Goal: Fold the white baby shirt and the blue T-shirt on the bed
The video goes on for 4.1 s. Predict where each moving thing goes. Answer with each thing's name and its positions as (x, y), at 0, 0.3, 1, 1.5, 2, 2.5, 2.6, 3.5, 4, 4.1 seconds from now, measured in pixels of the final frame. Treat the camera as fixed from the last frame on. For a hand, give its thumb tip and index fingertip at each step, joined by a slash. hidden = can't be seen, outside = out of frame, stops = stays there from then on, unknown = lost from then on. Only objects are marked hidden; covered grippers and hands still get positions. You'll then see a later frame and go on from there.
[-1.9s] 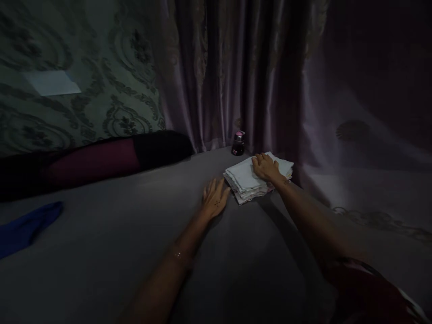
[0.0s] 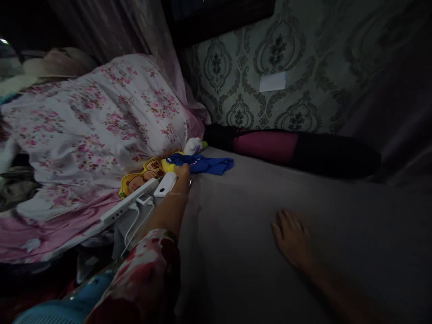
blue Pepsi T-shirt: (198, 164) (202, 164) (218, 162) (248, 181) (278, 210) (306, 216) (318, 220) (310, 234) (290, 235) (287, 233)
right hand: (275, 224)/(277, 214) (276, 224)/(277, 215) (275, 224)/(275, 214) (288, 221)/(283, 210) (310, 222)/(303, 203) (373, 210)/(359, 215) (422, 212)/(399, 218) (389, 253)/(374, 232) (345, 235)/(336, 231) (335, 227)/(327, 229)

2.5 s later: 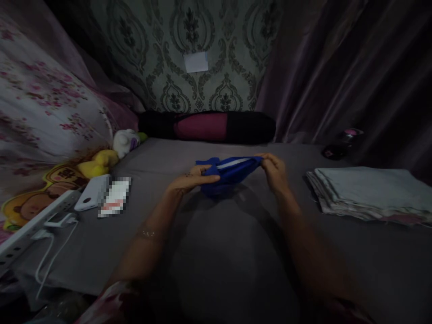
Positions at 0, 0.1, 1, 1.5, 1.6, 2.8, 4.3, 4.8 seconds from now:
blue Pepsi T-shirt: (226, 175) (232, 174) (227, 185) (227, 193) (225, 193) (220, 188) (227, 139) (218, 151)
left hand: (221, 179)/(222, 176) (220, 183)/(220, 176) (196, 147)/(193, 145) (203, 174)/(199, 178) (204, 176)/(200, 180) (191, 161)/(192, 162) (174, 88)/(173, 85) (183, 85)/(178, 89)
right hand: (260, 157)/(255, 163) (276, 150)/(269, 157) (263, 179)/(262, 171) (257, 180)/(253, 179) (252, 177)/(249, 181) (251, 167)/(252, 168) (288, 89)/(286, 91) (285, 95)/(284, 103)

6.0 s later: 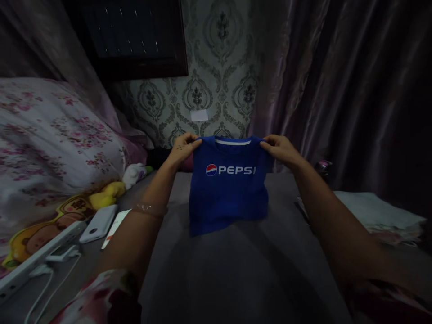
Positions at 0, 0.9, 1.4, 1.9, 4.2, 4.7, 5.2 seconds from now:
blue Pepsi T-shirt: (228, 184) (225, 183) (221, 204) (223, 245) (225, 230) stops
left hand: (203, 141)/(199, 142) (191, 135)/(190, 133) (150, 117)/(147, 111) (196, 182)/(195, 182) (193, 191)/(188, 190) (187, 192)/(183, 192) (189, 194)/(181, 194)
right hand: (258, 142)/(259, 145) (274, 136)/(269, 134) (299, 123)/(290, 125) (248, 181)/(249, 183) (254, 191)/(255, 192) (256, 193)/(256, 195) unknown

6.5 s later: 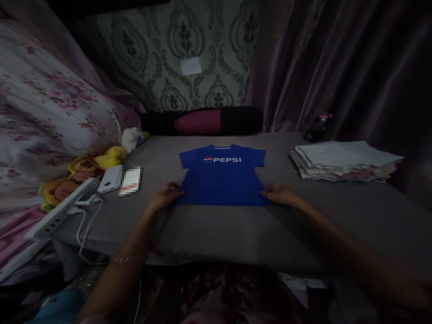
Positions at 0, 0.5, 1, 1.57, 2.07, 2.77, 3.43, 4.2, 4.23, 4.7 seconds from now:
left hand: (186, 191)/(180, 188) (211, 187)/(210, 176) (217, 197)/(219, 173) (242, 159)/(242, 161) (271, 160)/(263, 156) (247, 142)/(245, 143) (234, 152)/(232, 144) (231, 157)/(233, 145) (231, 157)/(234, 145) (234, 158)/(239, 152)
right hand: (260, 192)/(267, 200) (243, 183)/(242, 174) (238, 187)/(238, 177) (262, 178)/(260, 185) (253, 188)/(255, 192) (251, 193)/(250, 185) (245, 177)/(240, 175) (239, 155)/(240, 151) (239, 154)/(240, 150) (244, 149)/(241, 147)

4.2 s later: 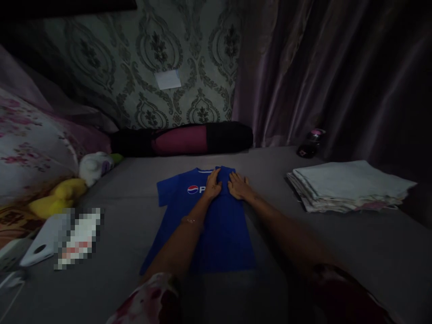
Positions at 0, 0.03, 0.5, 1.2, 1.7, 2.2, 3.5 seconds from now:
left hand: (220, 183)/(222, 168) (220, 183)/(222, 169) (224, 185)/(229, 177) (214, 176)/(216, 172) (215, 178)/(217, 172) (204, 210)/(204, 199) (193, 224)/(184, 210)
right hand: (229, 181)/(230, 174) (229, 180)/(230, 173) (234, 172)/(231, 169) (223, 171)/(225, 166) (217, 177)/(222, 171) (225, 195)/(231, 185) (217, 200)/(223, 200)

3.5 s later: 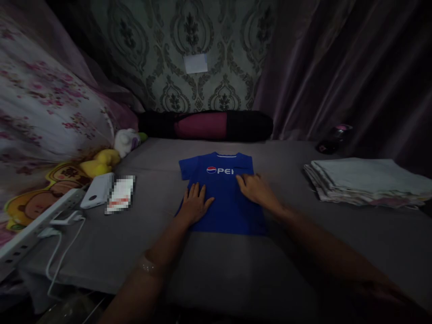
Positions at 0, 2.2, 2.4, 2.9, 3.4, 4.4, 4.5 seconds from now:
left hand: (213, 198)/(204, 186) (195, 194)/(194, 191) (199, 195)/(198, 193) (204, 190)/(202, 195) (209, 214)/(209, 191) (205, 164)/(211, 158) (204, 164)/(211, 158)
right hand: (236, 179)/(240, 182) (207, 158)/(206, 154) (214, 161)/(213, 157) (219, 164)/(216, 159) unknown

